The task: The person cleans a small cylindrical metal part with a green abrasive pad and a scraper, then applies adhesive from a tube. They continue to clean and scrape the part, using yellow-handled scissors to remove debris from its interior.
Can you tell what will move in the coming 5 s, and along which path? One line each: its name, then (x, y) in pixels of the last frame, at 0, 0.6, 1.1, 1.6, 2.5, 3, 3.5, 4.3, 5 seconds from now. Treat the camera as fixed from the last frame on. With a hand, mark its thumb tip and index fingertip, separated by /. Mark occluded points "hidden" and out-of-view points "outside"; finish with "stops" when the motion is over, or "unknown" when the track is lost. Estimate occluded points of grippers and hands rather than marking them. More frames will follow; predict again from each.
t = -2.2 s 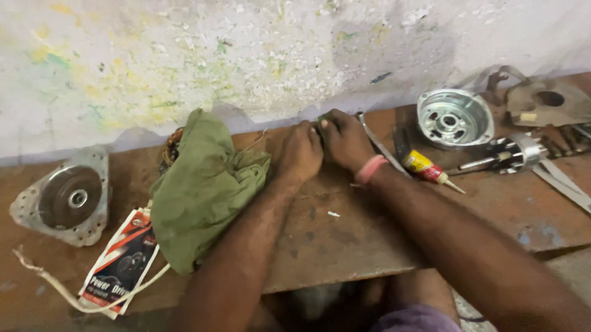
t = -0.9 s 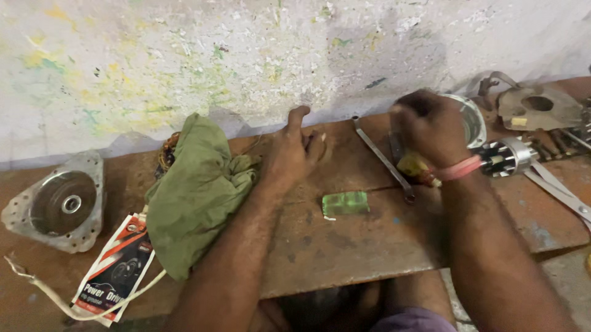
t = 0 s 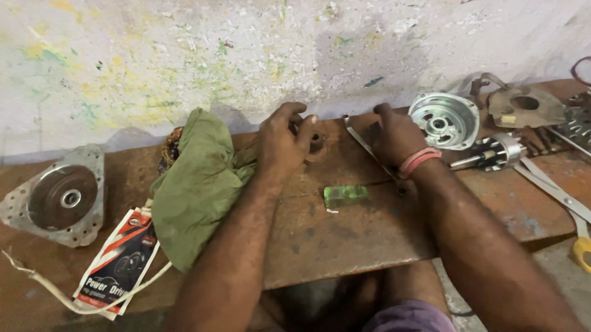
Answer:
flat black scraper blade: (378, 126) (366, 114) (340, 128) (358, 130) (346, 131) (352, 137) (352, 134) stops
left hand: (314, 117)/(303, 107) (338, 140)/(337, 132) (328, 126)/(323, 122) (316, 153)/(315, 130) (320, 166)/(309, 130) (320, 167)/(309, 132) (321, 167)/(311, 136) (328, 161)/(317, 117) outside/(399, 323)
right hand: (372, 129)/(378, 114) (375, 109)/(377, 100) (338, 134)/(341, 126) (338, 141)/(339, 133) (333, 135)/(331, 130) (334, 141)/(333, 134) (337, 138)/(337, 132) (336, 140)/(340, 132) (335, 140)/(333, 133)

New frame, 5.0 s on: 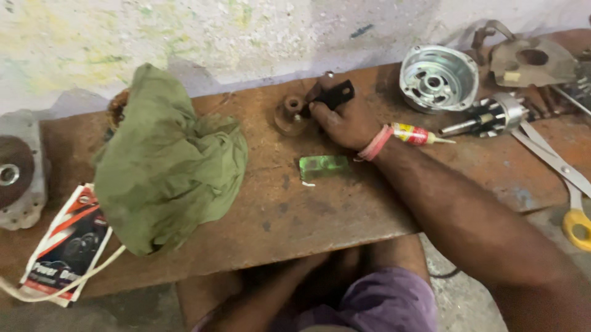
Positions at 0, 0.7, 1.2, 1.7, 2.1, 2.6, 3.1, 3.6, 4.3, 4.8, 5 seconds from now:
left hand: (381, 308)/(384, 296) (307, 139)/(280, 101) (308, 141)/(280, 104) (307, 140)/(280, 104) (307, 140)/(282, 103) (307, 140)/(283, 106) (306, 141)/(284, 103) stops

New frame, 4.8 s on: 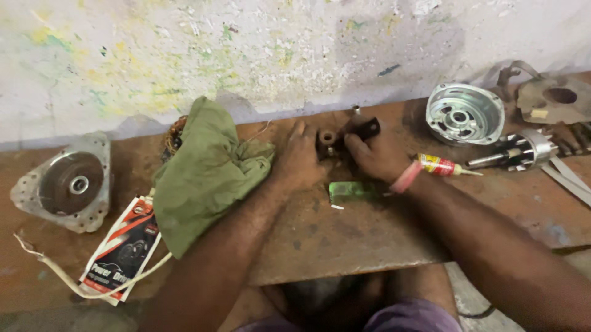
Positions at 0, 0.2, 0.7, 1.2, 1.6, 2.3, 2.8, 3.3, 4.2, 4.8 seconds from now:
flat black scraper blade: (363, 131) (361, 118) (363, 124) (356, 126) (409, 90) (378, 118) stops
yellow-handled scissors: (573, 184) (573, 184) (573, 184) (573, 184) (573, 184) hidden hidden (414, 132) (336, 135) (423, 57)
left hand: (336, 162)/(314, 124) (335, 163)/(316, 127) (335, 163)/(316, 126) (335, 164)/(318, 128) (336, 161)/(316, 128) (341, 155)/(315, 118) (313, 121)/(304, 113) (340, 180)/(357, 151) (308, 135)/(334, 141) (339, 166)/(311, 119)
right hand: (346, 132)/(340, 130) (349, 125)/(346, 123) (346, 127)/(344, 123) (344, 129)/(342, 128) (379, 94)/(382, 104) (556, 161)/(560, 157) (542, 154)/(548, 149) (453, 88)/(453, 79) (376, 93)/(368, 73) (350, 117)/(354, 117)

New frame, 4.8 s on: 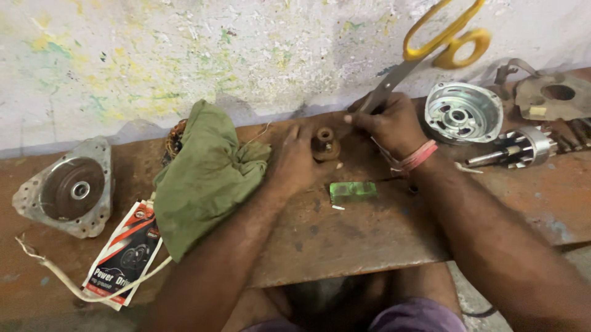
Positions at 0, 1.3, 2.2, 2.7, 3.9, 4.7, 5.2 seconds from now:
yellow-handled scissors: (420, 57) (394, 180) (399, 191) (407, 166) (401, 158) (421, 160) (412, 155)
left hand: (339, 166)/(310, 121) (334, 164)/(316, 136) (333, 161)/(314, 134) (335, 163)/(314, 136) (334, 161)/(314, 133) (334, 162)/(311, 131) (335, 163)/(314, 135)
right hand: (348, 117)/(352, 117) (343, 152)/(341, 148) (343, 157)/(336, 150) (343, 149)/(344, 146) stops

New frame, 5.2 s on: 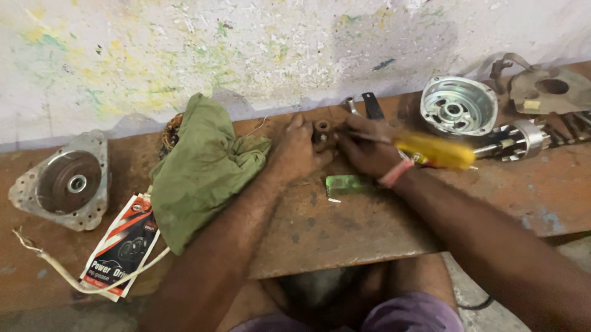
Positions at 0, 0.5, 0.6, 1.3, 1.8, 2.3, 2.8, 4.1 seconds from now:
yellow-handled scissors: (406, 145) (406, 139) (414, 146) (405, 145) (395, 151) (400, 144) (407, 139) (392, 152)
left hand: (331, 155)/(309, 128) (329, 155)/(307, 127) (328, 157)/(309, 128) (369, 218)/(357, 184) (397, 265)/(394, 250) (372, 262)/(370, 247) (325, 149)/(303, 113) (328, 149)/(315, 122)

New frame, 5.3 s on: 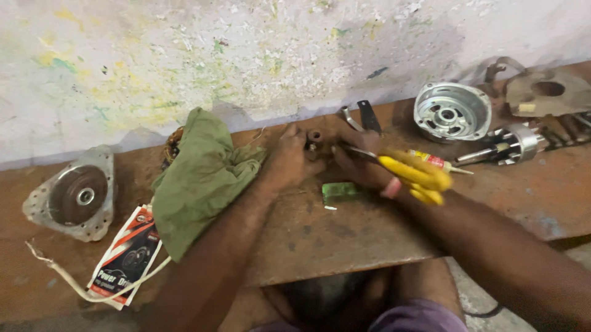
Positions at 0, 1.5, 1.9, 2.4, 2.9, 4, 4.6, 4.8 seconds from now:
small rusty cylindrical metal part: (314, 143) (316, 144) (316, 145) (321, 148) (319, 148) (323, 145) (326, 144) (328, 147)
yellow-handled scissors: (389, 164) (392, 159) (397, 165) (419, 158) (418, 156) (405, 149) (398, 170) (401, 157)
left hand: (324, 166)/(313, 138) (325, 167)/(314, 137) (328, 168)/(307, 129) (315, 155)/(331, 130) (317, 166)/(325, 123) (324, 165)/(313, 124) (324, 166)/(320, 123) (325, 167)/(320, 125)
right hand: (335, 150)/(334, 145) (333, 144)/(335, 138) (336, 146)/(339, 140) (348, 138)/(349, 135) (345, 140)/(342, 131) (340, 144)/(340, 138) (340, 151)/(343, 149) (337, 149)/(340, 147)

